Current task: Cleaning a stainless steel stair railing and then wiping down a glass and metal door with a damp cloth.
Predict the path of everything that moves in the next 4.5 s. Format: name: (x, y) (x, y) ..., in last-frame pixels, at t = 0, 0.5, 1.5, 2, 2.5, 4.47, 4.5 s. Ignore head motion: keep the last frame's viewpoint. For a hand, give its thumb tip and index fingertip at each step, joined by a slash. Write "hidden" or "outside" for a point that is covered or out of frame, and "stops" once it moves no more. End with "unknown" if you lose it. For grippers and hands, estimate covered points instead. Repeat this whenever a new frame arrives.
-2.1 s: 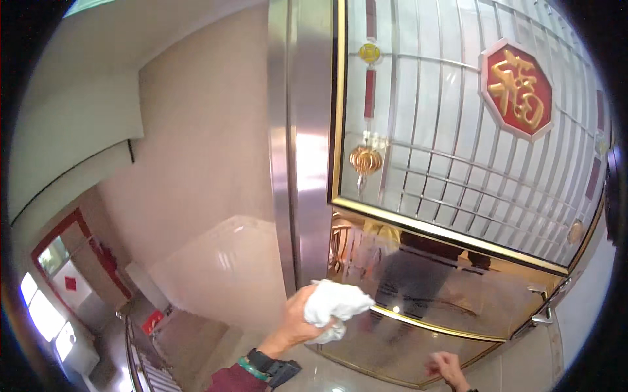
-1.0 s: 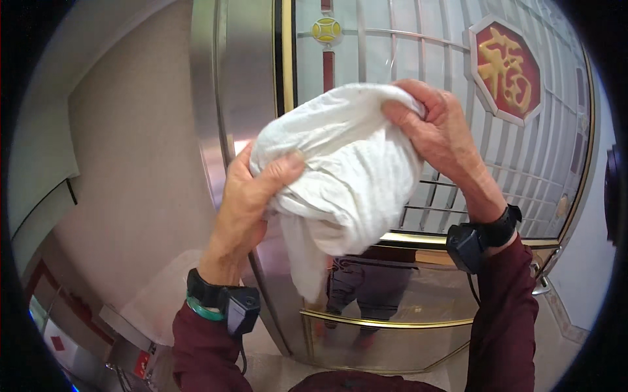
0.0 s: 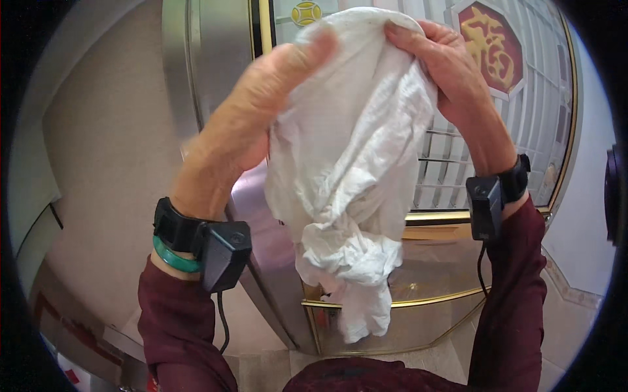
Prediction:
white cleaning cloth: (351, 162) (373, 182) (388, 161) (411, 160) (403, 129) outside outside
left hand: (330, 42)/(342, 59) (352, 122)/(359, 121) (359, 81)/(412, 98) (278, 161)/(282, 181) (387, 161)/(374, 110) (277, 191)/(251, 165) (277, 189)/(251, 164)
right hand: (386, 31)/(373, 36) (399, 40)/(391, 43) (421, 206)/(356, 206) (455, 161)/(435, 141) (441, 183)/(437, 131) outside outside

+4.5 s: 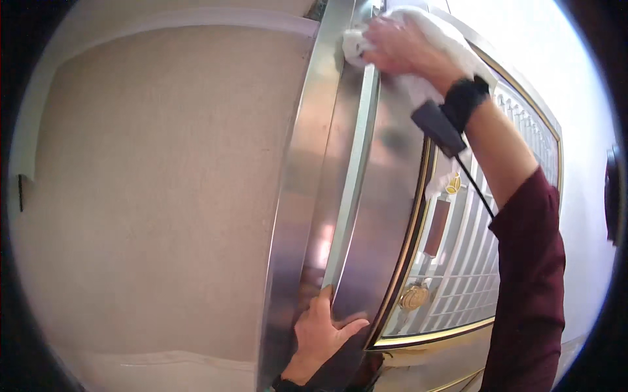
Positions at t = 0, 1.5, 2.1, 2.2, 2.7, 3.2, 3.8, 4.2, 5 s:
white cleaning cloth: (427, 39) (376, 213) (315, 358) (289, 326) (393, 106) (519, 119) (514, 107) (536, 123) (486, 95)
left hand: (366, 318)/(328, 288) (317, 371)/(307, 356) (251, 389)/(237, 378) (262, 385)/(246, 371) (349, 301)/(310, 279) (342, 296)/(307, 285) (319, 299)/(291, 286) (297, 293)/(273, 281) (275, 293)/(253, 286)
right hand: (365, 52)/(373, 37) (308, 147)/(309, 114) (297, 378)/(275, 371) (300, 352)/(277, 348) (399, 84)/(383, 55) (518, 121)/(515, 116) (518, 96)/(519, 96) (530, 124)/(530, 118) (496, 77)/(491, 64)

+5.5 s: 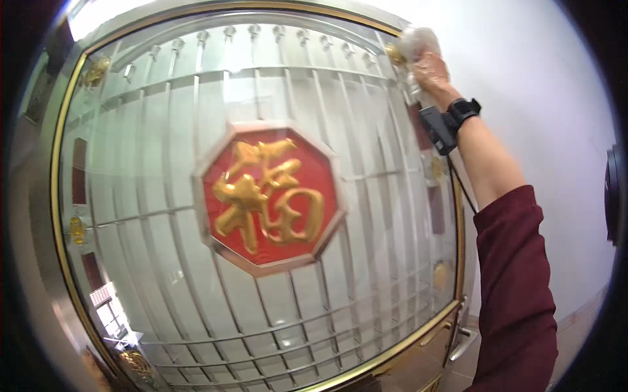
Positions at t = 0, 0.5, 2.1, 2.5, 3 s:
white cleaning cloth: (417, 51) (318, 123) (278, 231) (456, 203) (460, 187)
left hand: (89, 350)/(94, 350) (85, 346)/(85, 341) (83, 335)/(89, 330) (78, 330)/(83, 325) (73, 329)/(80, 324)
right hand: (410, 58)/(412, 53) (357, 133)/(338, 112) (320, 248)/(299, 242) (447, 226)/(455, 212) (455, 202)/(454, 192)

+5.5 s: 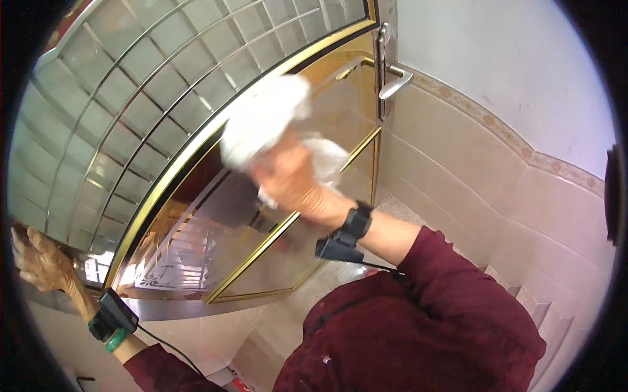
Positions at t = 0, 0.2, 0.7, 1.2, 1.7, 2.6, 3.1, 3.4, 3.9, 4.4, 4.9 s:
white cleaning cloth: (270, 122) (191, 230) (298, 82) (102, 234) hidden hidden (34, 187) (48, 192) (129, 169) (351, 8) (143, 169)
right hand: (256, 165)/(254, 142) (211, 245)/(187, 235) (312, 106)/(303, 82) (128, 246)/(108, 234) unknown

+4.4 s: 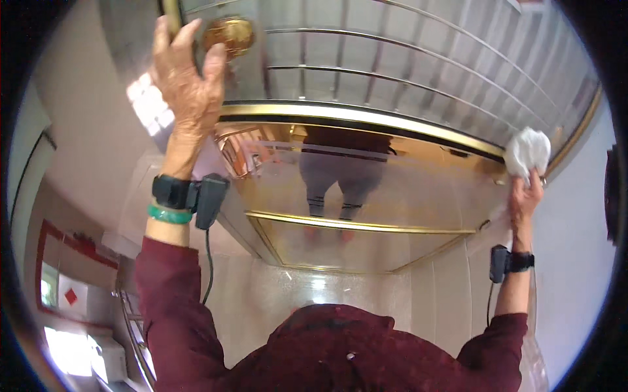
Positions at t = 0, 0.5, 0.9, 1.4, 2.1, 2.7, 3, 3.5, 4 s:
white cleaning cloth: (526, 157) (373, 137) (539, 191) (476, 184) (493, 208) (461, 239) (497, 223) (483, 241) (514, 225)
left hand: (221, 46)/(199, 22) (210, 55)/(165, 28) (195, 65)/(156, 40) (199, 61)/(158, 36) (193, 59)/(155, 36) (190, 58)/(164, 38) (173, 60)/(145, 41) (187, 60)/(158, 36) (183, 64)/(153, 40)
right hand: (516, 174)/(522, 159) (377, 181)/(394, 156) (536, 183)/(540, 187) (464, 197)/(479, 189) (482, 215)/(485, 211) (464, 236)/(469, 234) (492, 222)/(487, 224) (489, 238)/(488, 238) (511, 228)/(510, 223)

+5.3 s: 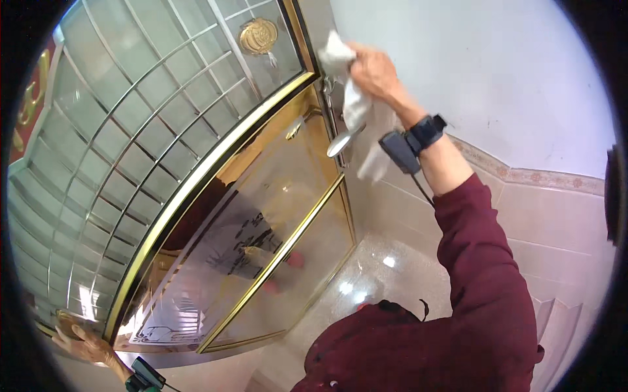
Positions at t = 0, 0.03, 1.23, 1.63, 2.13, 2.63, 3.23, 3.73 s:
white cleaning cloth: (351, 88) (349, 75) (248, 166) (149, 319) (244, 202) (160, 329) (148, 329) (137, 354)
left hand: (72, 324)/(55, 324) (73, 324)/(55, 324) (68, 320)/(49, 323) (67, 314)/(48, 315) (67, 318)/(49, 322) (79, 325)/(53, 308) (195, 350)/(212, 326) (142, 358)/(132, 363)
right hand: (350, 64)/(336, 52) (352, 48)/(337, 31) (257, 187)/(236, 147) (155, 336)/(126, 319) (239, 197)/(225, 171) (165, 326)/(146, 324) (116, 308)/(108, 305) (131, 320)/(106, 322)

